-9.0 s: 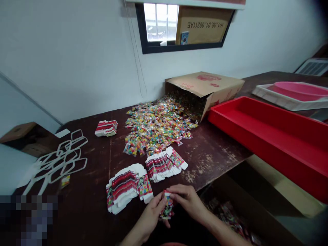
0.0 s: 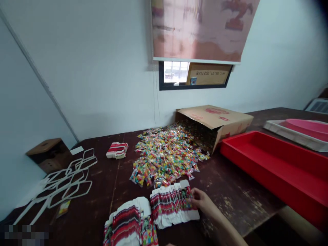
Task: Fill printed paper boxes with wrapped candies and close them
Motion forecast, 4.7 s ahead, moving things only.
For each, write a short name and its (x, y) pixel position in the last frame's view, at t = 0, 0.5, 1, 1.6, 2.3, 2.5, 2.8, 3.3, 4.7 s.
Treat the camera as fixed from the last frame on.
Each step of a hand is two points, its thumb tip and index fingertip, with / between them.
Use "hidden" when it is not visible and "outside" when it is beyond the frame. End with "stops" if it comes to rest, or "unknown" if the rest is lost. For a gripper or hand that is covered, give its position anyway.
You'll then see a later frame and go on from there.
printed paper candy box: (188, 200) outside outside outside outside outside outside outside outside
right hand: (185, 203)/(190, 201) outside outside/(182, 242) outside outside (188, 184)/(186, 182) (201, 187)/(198, 184) outside/(204, 245) outside

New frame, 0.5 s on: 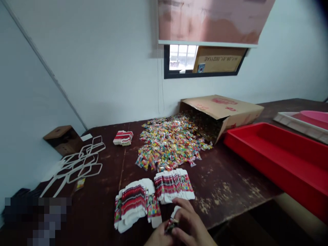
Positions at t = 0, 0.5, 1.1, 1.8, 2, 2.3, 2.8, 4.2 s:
printed paper candy box: (173, 222) (176, 230) outside outside outside (156, 229) (176, 219) (178, 229)
right hand: (174, 230)/(174, 222) (180, 220)/(181, 213) outside outside/(172, 244) (189, 169)/(187, 167) (200, 172)/(198, 169) (207, 232)/(200, 218) (180, 222)/(176, 223)

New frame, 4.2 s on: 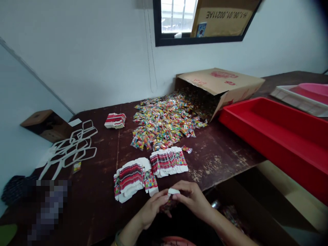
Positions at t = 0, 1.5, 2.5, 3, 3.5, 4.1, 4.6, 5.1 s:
printed paper candy box: (180, 159) (180, 159) (175, 207) (180, 210) (178, 214) (168, 225) (167, 226) (169, 222)
left hand: (169, 196)/(176, 192) (180, 193)/(183, 188) (181, 214)/(178, 209) (184, 210)/(177, 193) (174, 208)/(174, 193) (167, 217)/(172, 197) (168, 224)/(170, 202) (172, 220)/(176, 207)
right hand: (173, 193)/(169, 193) (192, 177)/(188, 164) (177, 209)/(177, 204) (187, 194)/(186, 194) (182, 211)/(177, 208) (168, 215)/(168, 220) (169, 214)/(163, 213) (172, 209)/(167, 210)

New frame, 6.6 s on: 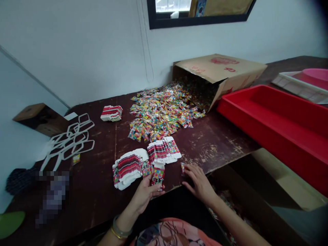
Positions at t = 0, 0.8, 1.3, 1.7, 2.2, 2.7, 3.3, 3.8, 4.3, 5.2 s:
printed paper candy box: (158, 176) (163, 185) (165, 183) (166, 192) hidden hidden hidden hidden hidden hidden
printed paper candy box: (173, 148) (173, 148) (173, 148) (173, 148) (173, 148) (161, 159) (165, 203) (168, 197) (166, 211) (156, 204)
left hand: (162, 184)/(159, 172) (162, 178)/(167, 178) (165, 180)/(170, 177) (165, 187)/(172, 182) (169, 181)/(173, 178) (160, 172)/(166, 167) (172, 206)/(175, 193) (167, 191)/(162, 183) (165, 202)/(164, 182) (148, 209)/(157, 202)
right hand: (186, 182)/(184, 173) (174, 174)/(170, 169) (168, 180)/(162, 179) (169, 186)/(163, 179) (187, 166)/(182, 162) (170, 170)/(166, 164) (166, 200)/(164, 199) (173, 183)/(176, 185) (164, 197)/(162, 204) (184, 132)/(181, 129)

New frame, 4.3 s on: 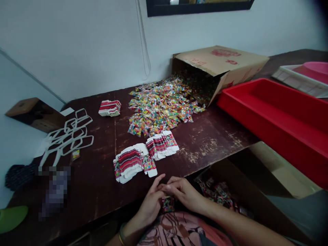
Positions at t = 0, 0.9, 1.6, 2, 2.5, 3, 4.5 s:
printed paper candy box: (168, 202) (159, 195) (172, 171) (167, 176) (167, 175) (167, 174) hidden
wrapped candy: hidden (184, 118) (189, 133) stops
printed paper candy box: (171, 141) (171, 141) (171, 141) (171, 141) (171, 141) (171, 141) (164, 143)
left hand: (167, 193)/(165, 175) (150, 200)/(159, 194) (176, 181)/(174, 168) (163, 166)/(173, 173) (172, 177)/(175, 176) (170, 177)/(173, 171) (161, 156)/(166, 154)
right hand: (166, 189)/(163, 195) (184, 126)/(181, 123) (175, 160)/(173, 162) (175, 168)/(171, 161) (169, 178)/(164, 176) (171, 168)/(168, 167) (165, 157)/(162, 154)

